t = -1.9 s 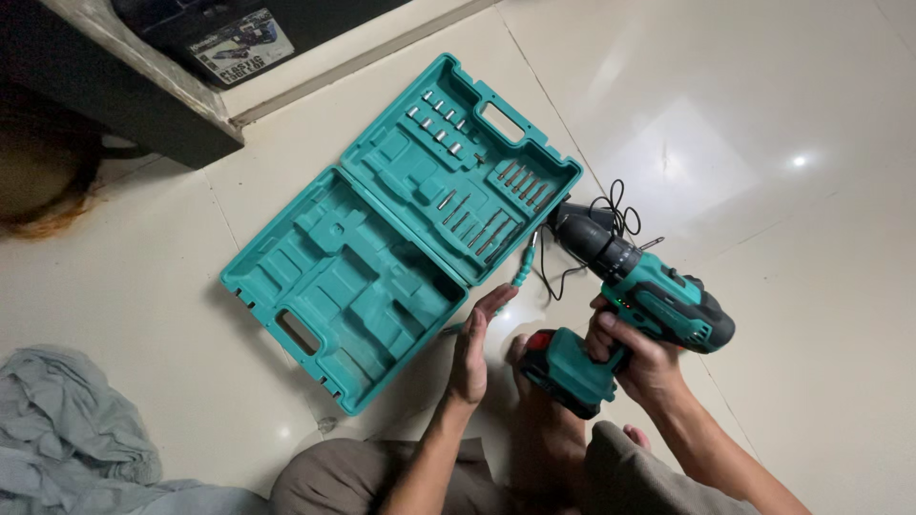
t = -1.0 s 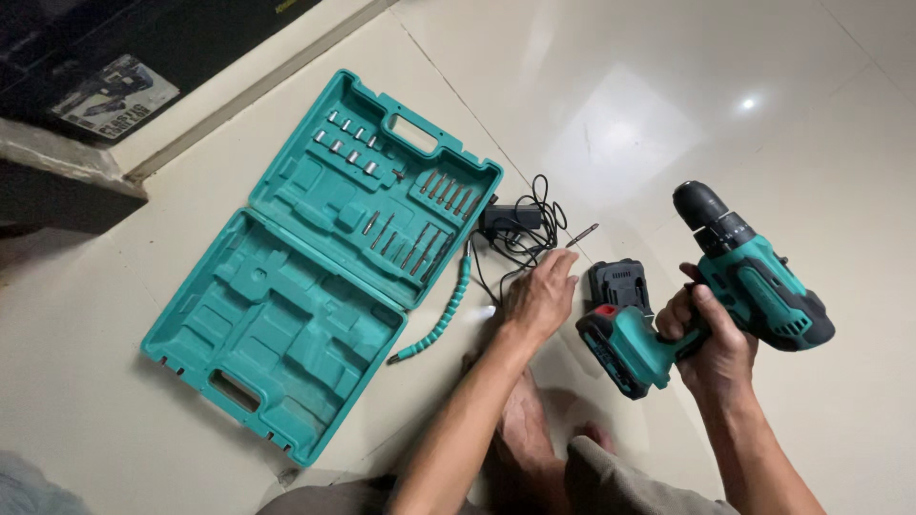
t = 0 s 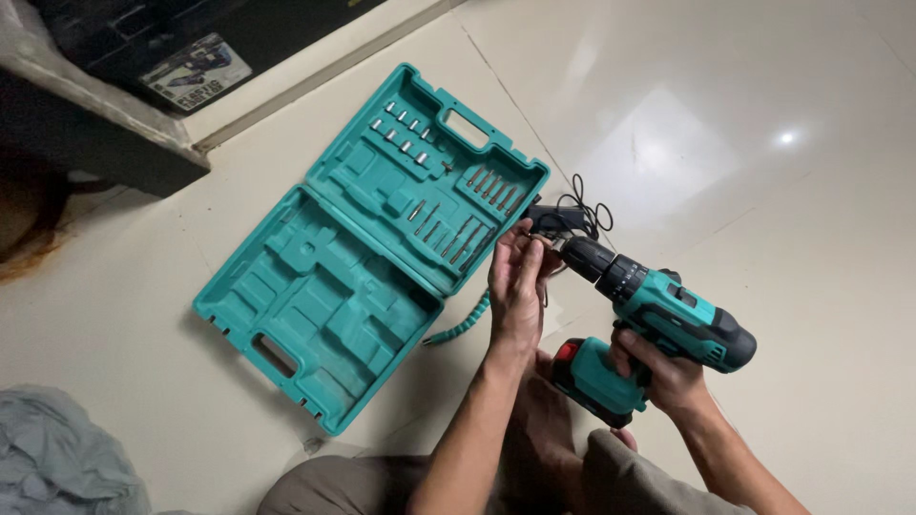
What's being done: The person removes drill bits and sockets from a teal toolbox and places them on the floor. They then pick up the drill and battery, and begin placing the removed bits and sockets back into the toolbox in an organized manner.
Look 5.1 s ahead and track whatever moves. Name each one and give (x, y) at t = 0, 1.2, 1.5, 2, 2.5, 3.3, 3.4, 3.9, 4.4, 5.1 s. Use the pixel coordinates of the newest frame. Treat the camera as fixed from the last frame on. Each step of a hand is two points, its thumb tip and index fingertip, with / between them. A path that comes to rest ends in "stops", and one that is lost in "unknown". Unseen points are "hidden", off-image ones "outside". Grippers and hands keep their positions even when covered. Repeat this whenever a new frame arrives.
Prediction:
teal cordless drill: (661, 308) (567, 346) (565, 345) (567, 335) (560, 349) (663, 293) (645, 298) (666, 286) (625, 308) (599, 320)
black and red battery pack: (580, 383) (551, 412) (551, 412) (545, 417) (549, 410) (545, 376) (535, 393) (545, 375) (541, 388) (548, 405)
dark screwdriver bit: (541, 239) hidden hidden hidden hidden (548, 206) (519, 224) (547, 195) (507, 232) (481, 260)
left hand: (536, 243)/(532, 221) (425, 271)/(453, 282) (424, 275)/(451, 285) (426, 282)/(446, 266) (440, 259)/(463, 256) (450, 288)/(472, 264) (489, 282)/(508, 248) (472, 285)/(497, 254) (508, 274)/(520, 227) (449, 262)/(495, 235)
right hand: (620, 337)/(618, 328) (541, 371)/(547, 364) (535, 368)/(545, 375) (547, 369)/(538, 356) (543, 389)/(541, 363) (621, 324)/(605, 304) (631, 335)/(590, 300) (644, 309)/(601, 274) (587, 345)/(575, 317) (568, 352)/(566, 340)

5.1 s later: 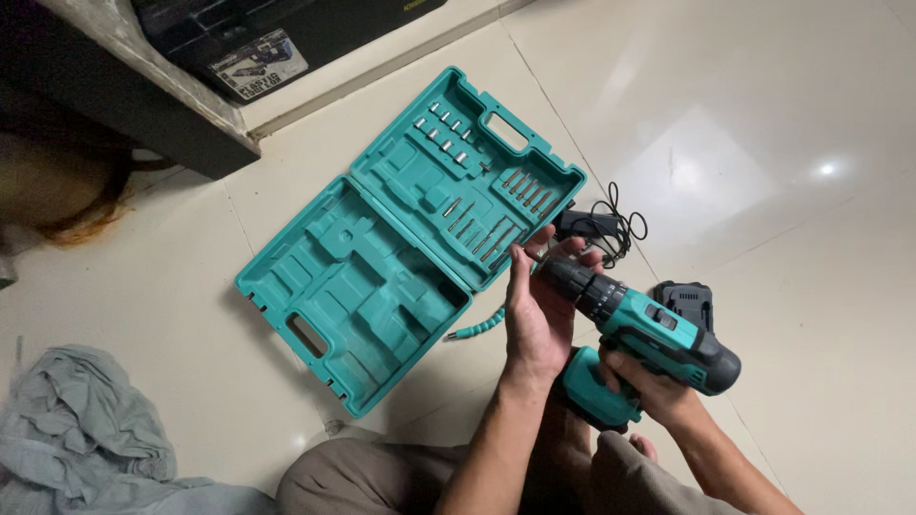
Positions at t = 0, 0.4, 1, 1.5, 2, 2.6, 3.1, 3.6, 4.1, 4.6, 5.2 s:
teal cordless drill: (644, 326) (627, 343) (623, 362) (624, 347) (722, 308) (705, 289) (659, 258) (645, 261) (672, 315) (824, 374) (801, 360)
black and red battery pack: (584, 405) (583, 408) (586, 404) (588, 400) (601, 375) (580, 376) (551, 325) (535, 319) (543, 317) (567, 319) (580, 344)
dark screwdriver bit: (531, 255) (503, 260) (516, 264) hidden hidden hidden hidden (565, 272) stops
left hand: (507, 249)/(553, 229) (513, 243)/(541, 259) (535, 244)/(547, 278) (490, 260)/(517, 279) (553, 307)/(536, 293) (522, 296)/(562, 319) (500, 260)/(529, 288) (494, 256)/(520, 284) (497, 264)/(525, 289) (518, 287)/(556, 312) (616, 358)/(588, 328)
right hand: (609, 355)/(608, 343) (589, 368)/(589, 368) (589, 372)/(603, 363) (601, 375)/(605, 364) (682, 333)/(676, 319) (689, 287)/(658, 282) (617, 268)/(612, 251) (600, 265)/(598, 250) (617, 291)/(617, 277) (729, 349)/(733, 331) (688, 318)/(686, 318)

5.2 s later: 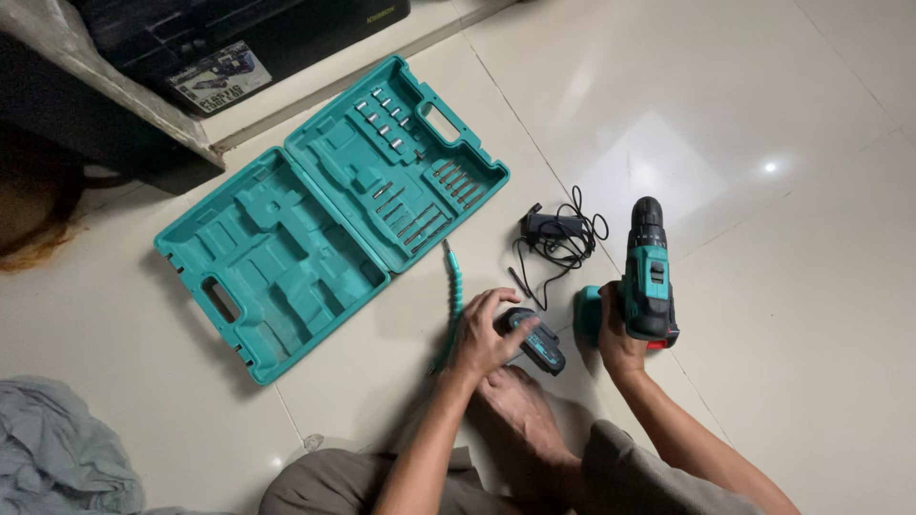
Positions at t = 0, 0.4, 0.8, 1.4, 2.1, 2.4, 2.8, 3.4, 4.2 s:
teal cordless drill: (648, 279) (658, 285) (591, 175) stops
black and red battery pack: (534, 340) (515, 351) (488, 309) stops
teal plastic tool case: (336, 212) (336, 212) (336, 212) (330, 221) (330, 219) (329, 218) (343, 221) (346, 214) (332, 230)
black charger with cord: (555, 229) (555, 229) (555, 229) (584, 198) (566, 193) (550, 189) stops
left hand: (534, 322)/(514, 300) (511, 356)/(510, 322) (452, 313)/(444, 292) (423, 303)/(406, 260) (432, 305)/(413, 257) (432, 303)/(413, 256) (445, 301)/(432, 254) (438, 302)/(435, 258) (423, 283)/(425, 278)
right hand: (606, 291)/(606, 292) (615, 286)/(613, 282) (560, 349)/(561, 334) (548, 246)/(547, 218) (568, 241)/(565, 224) (573, 239)/(580, 227) (599, 209)/(604, 192) (650, 192)/(653, 187) (493, 131)/(490, 126)

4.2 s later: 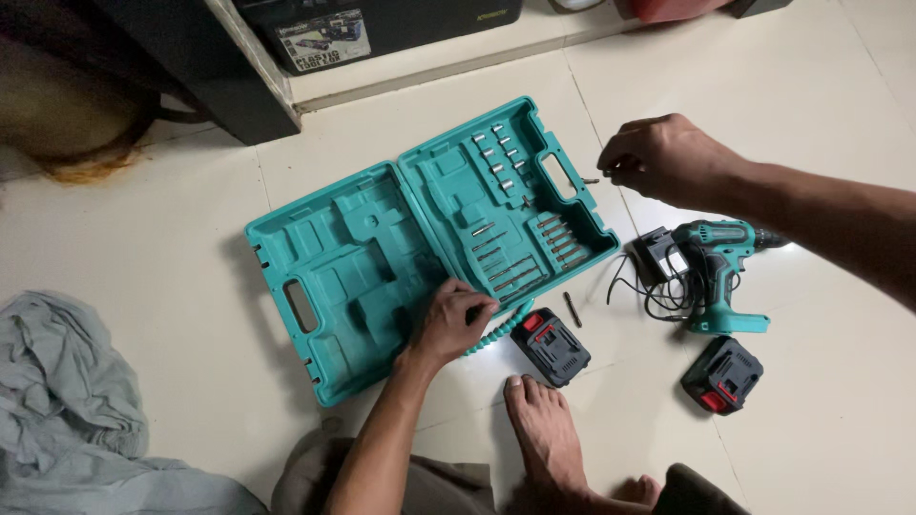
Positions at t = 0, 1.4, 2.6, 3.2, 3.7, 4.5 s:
black and red battery pack: (551, 346) (543, 366) (513, 372) stops
teal plastic tool case: (425, 236) (392, 212) stops
black charger with cord: (660, 256) (660, 256) (636, 225) (640, 256) stops
left hand: (495, 305)/(495, 300) (545, 367)/(537, 333) (491, 313)/(486, 287) (485, 303)/(485, 282) (480, 301)/(483, 281) (472, 295)/(473, 281)
right hand: (613, 172)/(608, 165) (589, 281)/(587, 264) (632, 268)/(616, 261) (629, 303)/(602, 287) (564, 288)/(557, 273) (490, 149)/(506, 139)

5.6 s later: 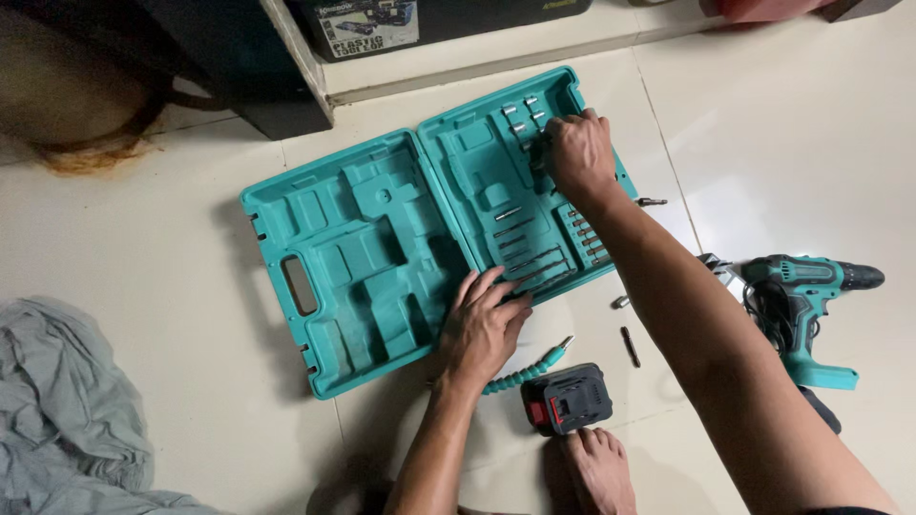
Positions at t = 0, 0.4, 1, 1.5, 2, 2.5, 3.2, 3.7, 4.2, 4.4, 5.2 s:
small chrome socket: (620, 302) (620, 302) (612, 296) (612, 249) hidden hidden hidden hidden hidden hidden hidden
right hand: (550, 142)/(546, 130) (559, 149)/(552, 146) (616, 298)/(604, 293) (620, 252)/(612, 245) (542, 131)/(555, 126) (529, 124)/(544, 123) (535, 119)/(540, 116) (530, 122)/(545, 116) (534, 128)/(551, 122) (541, 125)/(548, 114) (557, 129)/(553, 130)

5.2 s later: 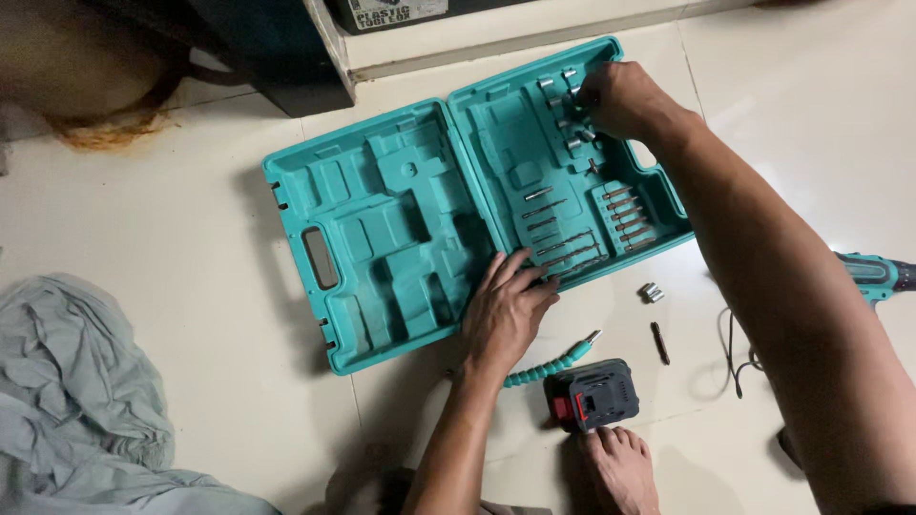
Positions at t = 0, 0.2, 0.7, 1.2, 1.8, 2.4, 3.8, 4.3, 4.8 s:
right hand: (596, 107)/(591, 109) (590, 135)/(587, 128) (650, 297)/(637, 284) (653, 299)/(634, 282) (605, 112)/(612, 105) (568, 90)/(587, 89) (571, 89)/(584, 86) (575, 90)/(584, 83) (583, 87)/(582, 80)

